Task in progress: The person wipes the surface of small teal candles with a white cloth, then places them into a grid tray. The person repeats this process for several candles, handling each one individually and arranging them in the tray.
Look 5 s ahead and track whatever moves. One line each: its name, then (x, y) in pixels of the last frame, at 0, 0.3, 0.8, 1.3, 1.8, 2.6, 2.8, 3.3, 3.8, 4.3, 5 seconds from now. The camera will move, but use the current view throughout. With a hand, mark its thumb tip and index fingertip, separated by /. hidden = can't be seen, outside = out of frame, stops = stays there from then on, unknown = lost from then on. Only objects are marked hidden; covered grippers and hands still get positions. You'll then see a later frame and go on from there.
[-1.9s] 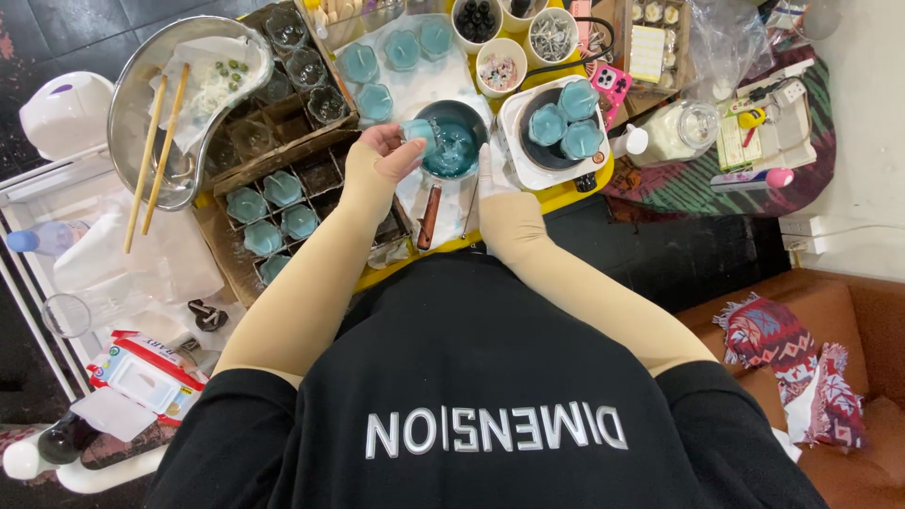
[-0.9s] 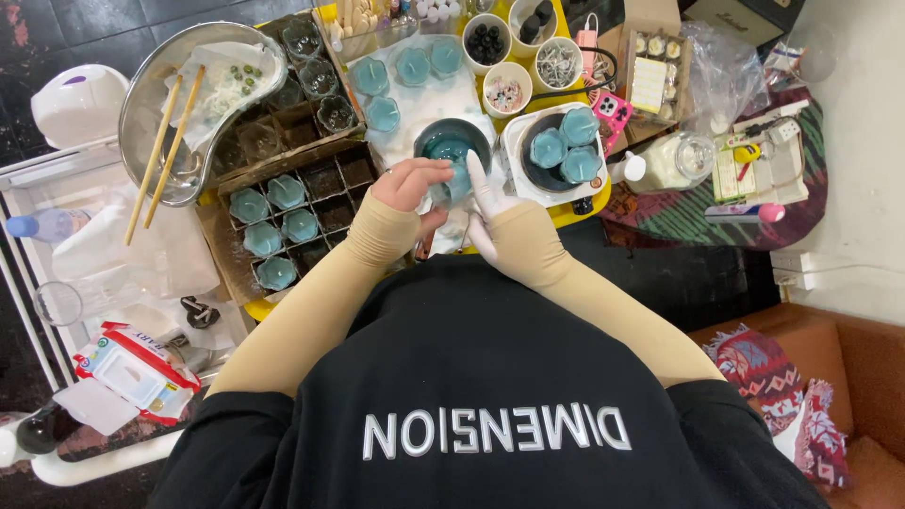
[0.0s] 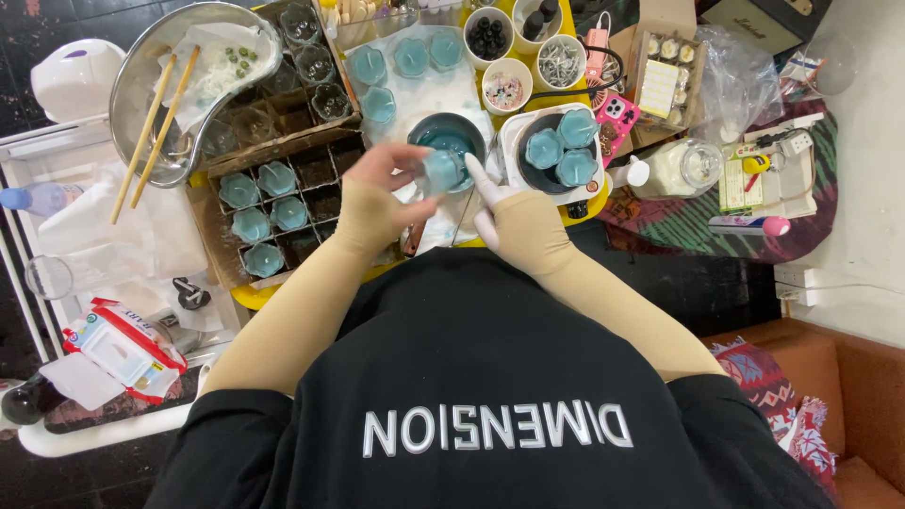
teal candle in glass holder: (441, 171) (409, 145) (418, 147) (440, 161) (443, 159) (447, 161) (432, 148) (422, 142) (419, 142) (418, 142) (424, 162)
white wiping cloth: hidden hidden (497, 229) (489, 221) (489, 218) (475, 237) (484, 227) hidden hidden hidden hidden
left hand: (436, 198)/(429, 157) (399, 146)/(401, 140) (396, 139)/(413, 139) (423, 170)/(434, 140) (439, 186)/(428, 141) (451, 188)/(435, 144) (437, 162)/(419, 131) (424, 154)/(411, 132) (421, 153)/(408, 132) (418, 150)/(407, 131) (398, 159)/(427, 153)
right hand: (481, 214)/(469, 152) (477, 224)/(471, 163) (496, 220)/(494, 162) (486, 206)/(456, 164) (487, 209)/(474, 150) (471, 226)/(453, 166) (487, 212)/(475, 152) (488, 223)/(478, 160) (489, 204)/(486, 152) (493, 220)/(488, 183) (463, 206)/(452, 154)

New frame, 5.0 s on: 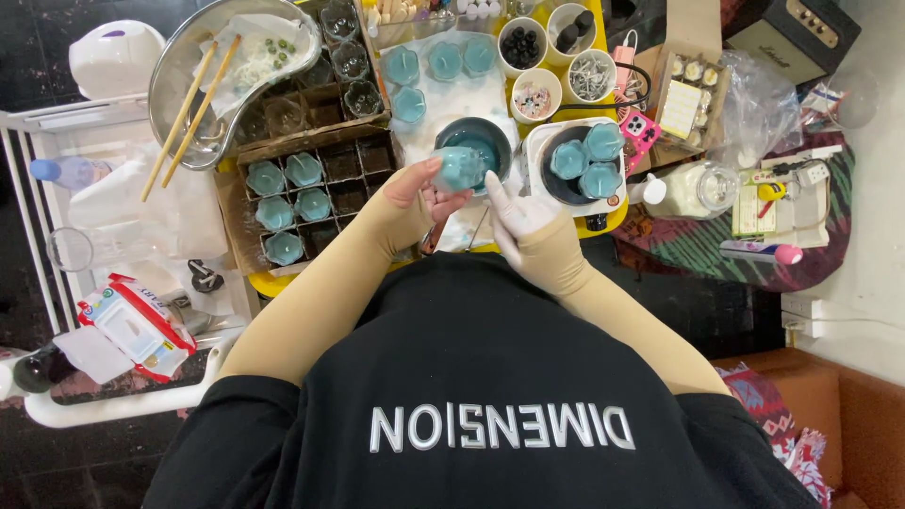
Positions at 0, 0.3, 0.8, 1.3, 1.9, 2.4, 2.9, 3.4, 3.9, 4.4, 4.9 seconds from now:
teal candle in glass holder: (458, 170) (466, 171) (474, 177) (458, 166) (483, 183) (480, 191) (465, 175) (457, 150) (456, 150) (457, 155) (466, 198)
white wiping cloth: hidden hidden hidden hidden (512, 228) (503, 245) (511, 232) hidden hidden hidden (518, 202)
left hand: (434, 165)/(461, 162) (450, 166)/(465, 165) (471, 192)/(463, 163) (456, 190)/(444, 153) (473, 209)/(477, 165) (472, 216)/(465, 158) (467, 198)/(425, 130) (456, 163)/(418, 111) (454, 164)/(415, 113) (451, 170)/(424, 114) (448, 206)/(473, 172)
right hand: (496, 216)/(492, 165) (498, 211)/(492, 155) (523, 188)/(520, 139) (513, 229)/(508, 179) (512, 224)/(506, 168) (498, 230)/(483, 182) (512, 223)/(509, 173) (515, 226)/(516, 170) (517, 212)/(521, 165) (525, 234)/(526, 223) (531, 184)/(533, 141)

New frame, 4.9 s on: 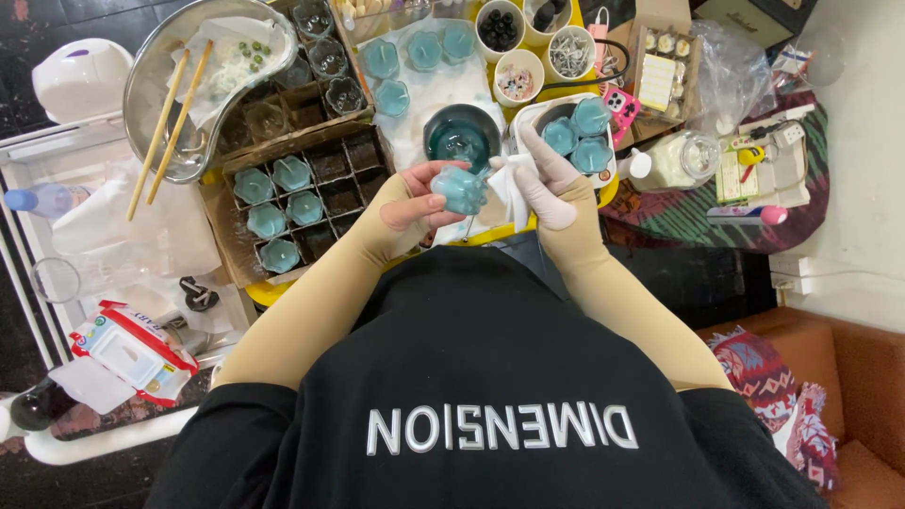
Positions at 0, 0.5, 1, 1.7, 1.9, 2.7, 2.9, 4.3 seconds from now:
teal candle in glass holder: (458, 191) (457, 185) (479, 196) (473, 198) (451, 185) (468, 192) stops
white wiping cloth: (511, 191) (471, 201) (490, 156) (496, 163) (532, 152) (510, 175) (518, 173) (475, 170)
left hand: (442, 200)/(463, 164) (459, 203)/(462, 164) (469, 224)/(468, 173) (465, 226)/(464, 172) (431, 201)/(454, 158) (445, 204)/(463, 167) (449, 206)/(460, 159) (472, 207)/(463, 157)
right hand: (523, 172)/(521, 128) (481, 190)/(465, 149) (484, 135)/(454, 143) (483, 147)/(454, 138) (562, 104)/(521, 74) (508, 150)/(497, 83) (530, 131)/(511, 73) (482, 165)/(461, 101)

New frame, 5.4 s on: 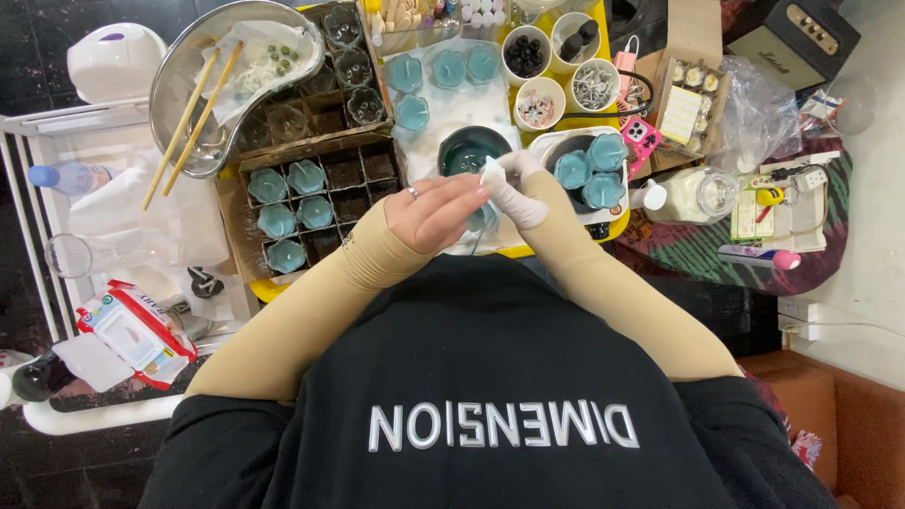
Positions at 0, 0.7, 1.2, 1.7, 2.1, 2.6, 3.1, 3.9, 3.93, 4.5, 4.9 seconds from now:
teal candle in glass holder: (479, 215) (479, 189) (479, 205) (477, 207) (482, 206) (479, 217) (431, 116) (451, 100) stops
white wiping cloth: (493, 175) (513, 171) (506, 195) (543, 173) (522, 201) (496, 171) (525, 213) (553, 217) (547, 218) (487, 196) (484, 199)
left hand: (458, 217)/(482, 183) (486, 230)/(448, 141) (480, 233)/(483, 183) (477, 226)/(448, 185) (475, 226)/(457, 164) (476, 243)/(451, 161) (444, 135)/(434, 86) (413, 134)/(424, 86) (402, 143)/(407, 96) (321, 229)/(285, 210) (324, 222)/(284, 210)
right hand: (496, 176)/(490, 170) (524, 169)/(486, 134) (494, 217)/(476, 136) (538, 159)/(516, 125) (528, 207)/(524, 129) (497, 158)/(494, 121) (527, 197)/(508, 174) (551, 195)/(516, 190) (554, 194)/(516, 193) (493, 246)/(466, 177) (480, 165)/(438, 188)

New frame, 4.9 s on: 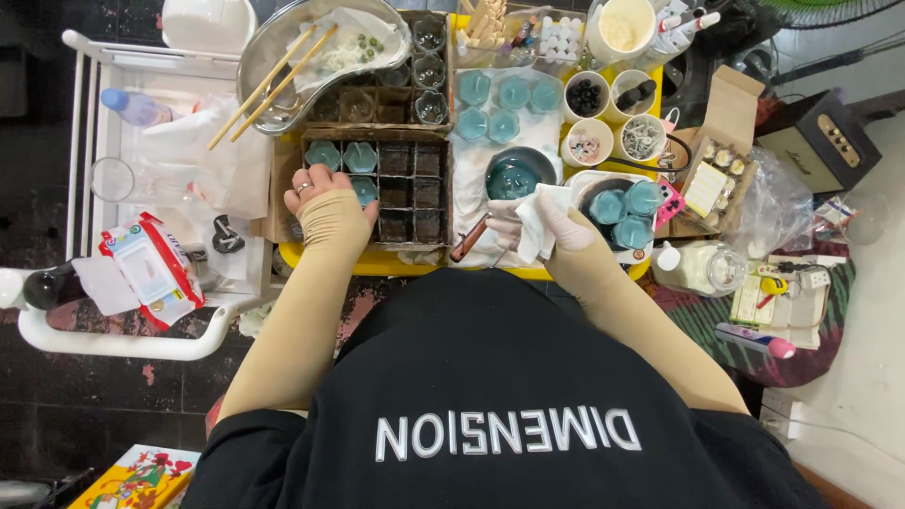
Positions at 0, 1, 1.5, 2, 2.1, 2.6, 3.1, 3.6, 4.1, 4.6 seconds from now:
teal candle in glass holder: (363, 191) (368, 190) (368, 191) (439, 202) (464, 207) (531, 216) (572, 202) (573, 201) (570, 199) (569, 212)
white wiping cloth: (542, 221) (527, 253) (540, 241) (535, 218) (534, 208) (554, 263) (597, 277) (594, 249) (629, 204) (588, 230)
left hand: (373, 209)/(340, 189) (377, 213)/(343, 192) (375, 213)/(347, 181) (439, 224)/(422, 182) (466, 233)/(455, 186) (512, 224)/(518, 194) (560, 202)/(559, 187) (559, 197)/(555, 187) (563, 199)/(561, 189) (554, 207)/(557, 202)
right hand: (548, 189)/(500, 201) (538, 248)/(526, 204) (553, 234)/(531, 224) (532, 217)/(533, 210) (537, 207)/(534, 191) (579, 252)/(560, 219) (582, 274)/(621, 210) (598, 242)/(622, 195) (620, 243)/(631, 196) (583, 268)/(574, 253)

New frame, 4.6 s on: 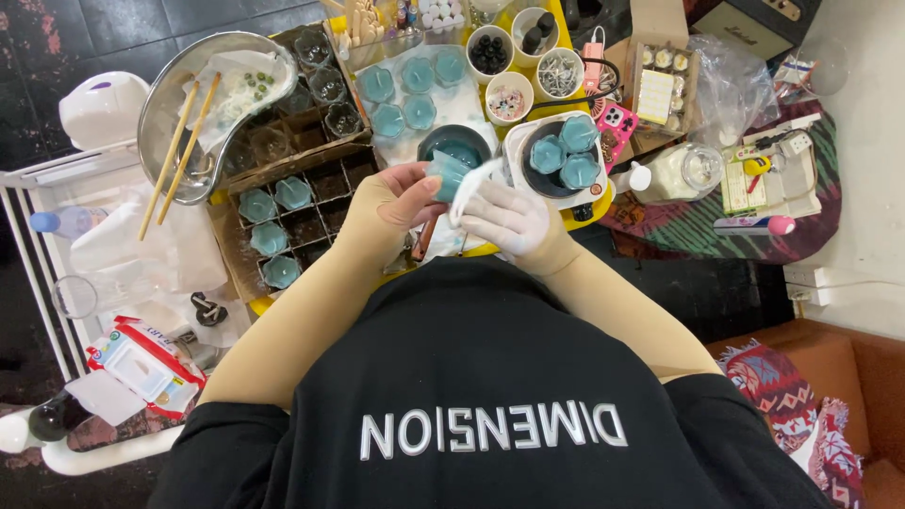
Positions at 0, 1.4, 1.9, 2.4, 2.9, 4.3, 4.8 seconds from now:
teal candle in glass holder: (448, 178) (460, 225) (457, 202) (445, 207) (441, 186) (441, 201) (441, 204)
white wiping cloth: (472, 189) (491, 181) (470, 168) (465, 179) (455, 162) (468, 206) (468, 208)
left hand: (431, 179)/(442, 171) (464, 240)/(449, 198) (467, 248)/(437, 175) (458, 230)/(429, 186) (447, 208)/(426, 167) (445, 218)/(434, 169) (433, 223)/(438, 182)
right hand: (485, 227)/(463, 217) (548, 155)/(503, 176) (492, 205)/(475, 170) (474, 218)/(469, 179) (481, 185)/(454, 159) (481, 208)/(452, 191) (483, 204)/(452, 185)

